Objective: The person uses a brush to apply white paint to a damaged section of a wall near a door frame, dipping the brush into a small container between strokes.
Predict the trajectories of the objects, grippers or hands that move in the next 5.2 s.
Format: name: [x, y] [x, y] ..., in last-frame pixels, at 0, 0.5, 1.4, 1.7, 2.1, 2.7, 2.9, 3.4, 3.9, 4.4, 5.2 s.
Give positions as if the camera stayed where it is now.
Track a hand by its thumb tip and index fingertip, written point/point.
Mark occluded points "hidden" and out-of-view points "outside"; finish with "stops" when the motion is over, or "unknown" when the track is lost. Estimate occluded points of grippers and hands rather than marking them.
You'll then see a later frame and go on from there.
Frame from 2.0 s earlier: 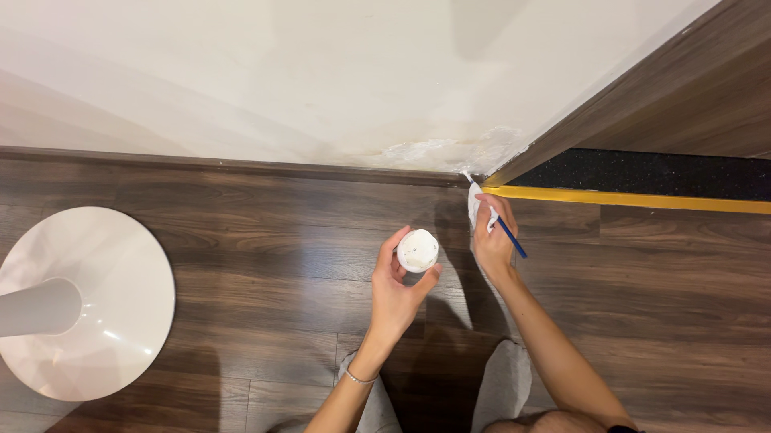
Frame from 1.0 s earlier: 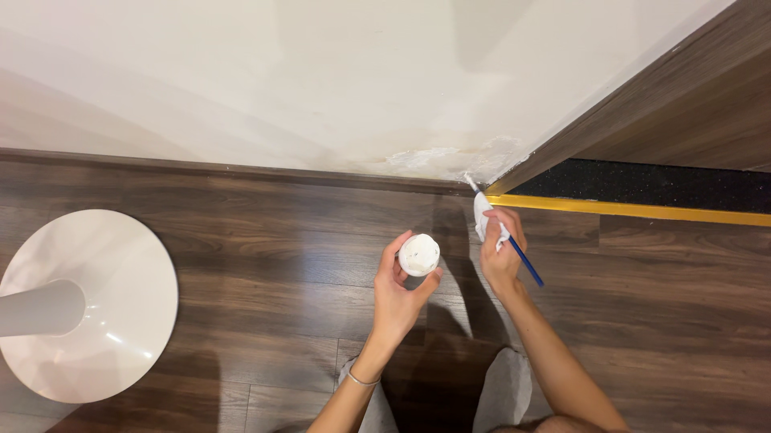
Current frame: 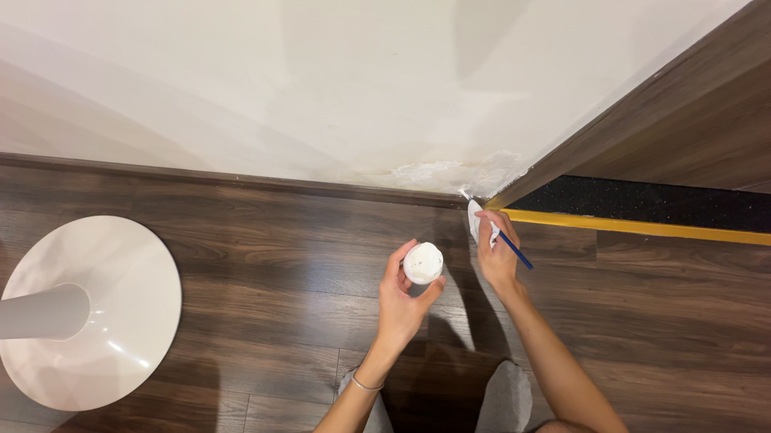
blue paintbrush with white tissue: [495, 230] [510, 231] [520, 237] [521, 227] [526, 233] [532, 250] [545, 260] [502, 283] [492, 293] [498, 288] [489, 293]
left hand: [442, 280]/[416, 243] [441, 280]/[414, 242] [442, 281]/[416, 244] [443, 282]/[416, 244] [443, 282]/[417, 245] [443, 278]/[416, 240] [442, 278]/[416, 238] [434, 276]/[412, 237] stops
right hand: [484, 219]/[480, 214] [501, 221]/[495, 214] [512, 224]/[505, 219] [511, 216]/[503, 211] [514, 222]/[508, 214] [523, 235]/[515, 229] [551, 242]/[535, 247] [473, 264]/[471, 259] [464, 272]/[464, 263] stops

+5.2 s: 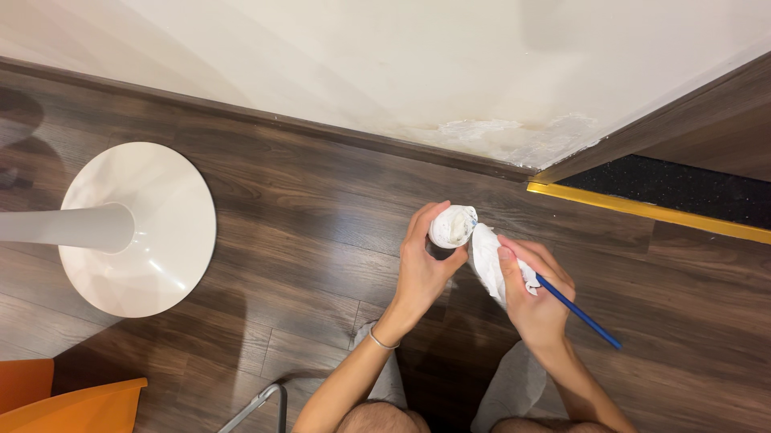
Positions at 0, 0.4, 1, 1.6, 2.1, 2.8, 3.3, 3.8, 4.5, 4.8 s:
small white paint container: [452, 229] [455, 233] [454, 236] stops
blue paintbrush with white tissue: [529, 274] [544, 271] [560, 263] [597, 228] [567, 194] [566, 196] [581, 203] [573, 205] stops
left hand: [464, 245]/[447, 202] [467, 253]/[454, 208] [468, 257]/[454, 210] [470, 261]/[453, 216] stops
right hand: [501, 251]/[504, 237] [514, 250]/[512, 238] [531, 250]/[523, 241] [583, 209]/[581, 212] [548, 178]/[554, 184] [549, 178]/[547, 188] [573, 184]/[565, 195] [566, 184]/[557, 196] [564, 182]/[556, 194] [568, 186]/[560, 200]

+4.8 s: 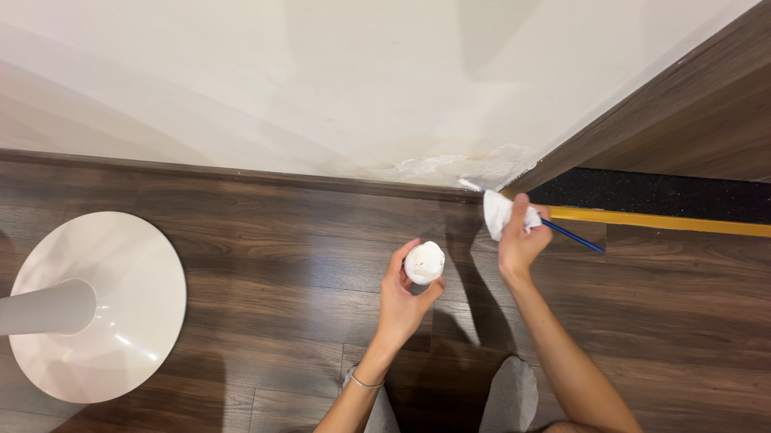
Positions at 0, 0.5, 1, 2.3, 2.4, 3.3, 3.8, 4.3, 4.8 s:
small white paint container: [424, 263] [426, 263] [424, 263] [423, 264] [424, 264] [406, 241] [469, 249] [458, 255] [454, 243]
blue paintbrush with white tissue: [530, 216] [530, 212] [542, 214] [526, 217] [517, 214] [526, 218] [533, 193] [507, 210] [529, 211]
left hand: [444, 281]/[420, 242] [445, 282]/[422, 242] [444, 282]/[421, 243] [443, 282]/[419, 244] [443, 282]/[420, 243] [411, 267]/[412, 223] [472, 269]/[469, 232] [464, 274]/[458, 239] [462, 263]/[453, 227]
right hand: [522, 198]/[517, 211] [522, 194]/[517, 204] [537, 202]/[530, 209] [518, 199]/[515, 212] [509, 199]/[506, 207] [520, 201]/[515, 209] [512, 182]/[521, 189] [488, 202]/[496, 204] [512, 200]/[526, 204]

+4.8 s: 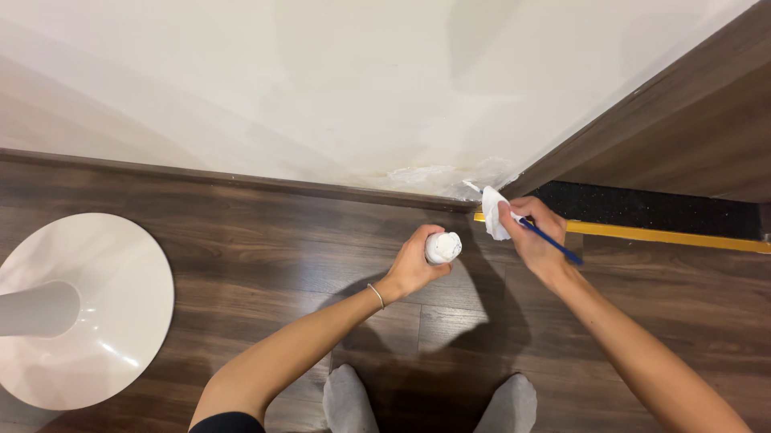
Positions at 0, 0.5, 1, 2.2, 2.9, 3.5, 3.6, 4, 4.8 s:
small white paint container: [442, 248] [443, 249] [442, 249] [443, 250] [442, 247] [444, 229] [444, 230] [441, 236] [450, 231]
blue paintbrush with white tissue: [516, 218] [516, 220] [505, 228] [511, 226] [517, 231] [536, 260] [528, 258] [521, 259] [530, 261]
left hand: [450, 267]/[441, 232] [451, 266]/[444, 231] [449, 268]/[443, 233] [448, 268]/[442, 233] [449, 267]/[439, 232] [455, 248]/[437, 207] [455, 250]/[437, 210] [453, 253]/[433, 215] [462, 251]/[446, 209]
right hand: [500, 207]/[513, 211] [496, 211]/[511, 213] [492, 229]/[498, 222] [495, 222]/[503, 218] [500, 227]/[507, 220] [512, 242]/[531, 255] [504, 239]/[522, 254] [498, 235]/[515, 261] [510, 243]/[523, 258]

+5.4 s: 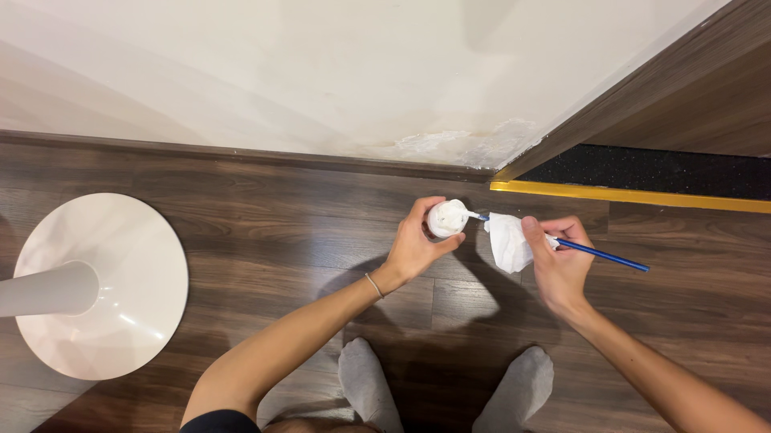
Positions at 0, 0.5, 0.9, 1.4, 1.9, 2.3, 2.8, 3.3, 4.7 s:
blue paintbrush with white tissue: [548, 239] [554, 228] [565, 205] [565, 184] [554, 183] [545, 181] [543, 177] [551, 172] [541, 175]
left hand: [463, 238]/[443, 201] [461, 227]/[440, 191] [461, 223]/[438, 189] [461, 229]/[438, 194] [462, 228]/[440, 194] [461, 226]/[437, 193] [459, 224]/[436, 190] [461, 225]/[440, 190] [472, 237]/[444, 198]
right hand: [530, 223]/[538, 228] [540, 215]/[537, 215] [554, 184]/[565, 200] [550, 155]/[561, 186] [540, 158]/[549, 184] [529, 158]/[538, 185] [533, 154]/[539, 182] [544, 143]/[547, 174] [525, 148]/[534, 183]

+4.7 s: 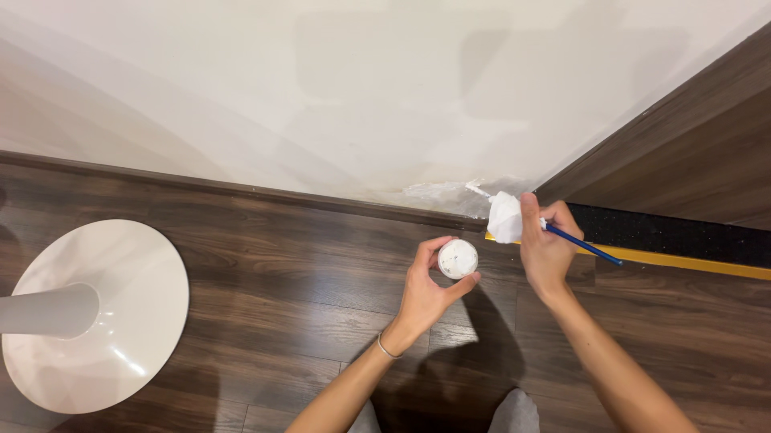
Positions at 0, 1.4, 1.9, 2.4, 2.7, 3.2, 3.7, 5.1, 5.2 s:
blue paintbrush with white tissue: [541, 223] [541, 239] [529, 236] [529, 243] [528, 242] [532, 237] [531, 235] [525, 249] [526, 248]
right hand: [527, 198]/[535, 229] [550, 217]/[543, 238] [547, 219]/[537, 237] [543, 225]/[534, 242] [543, 223]/[533, 240] [546, 220]/[537, 237] [542, 219]/[537, 238] [522, 230]/[526, 243] [522, 234]/[526, 245]

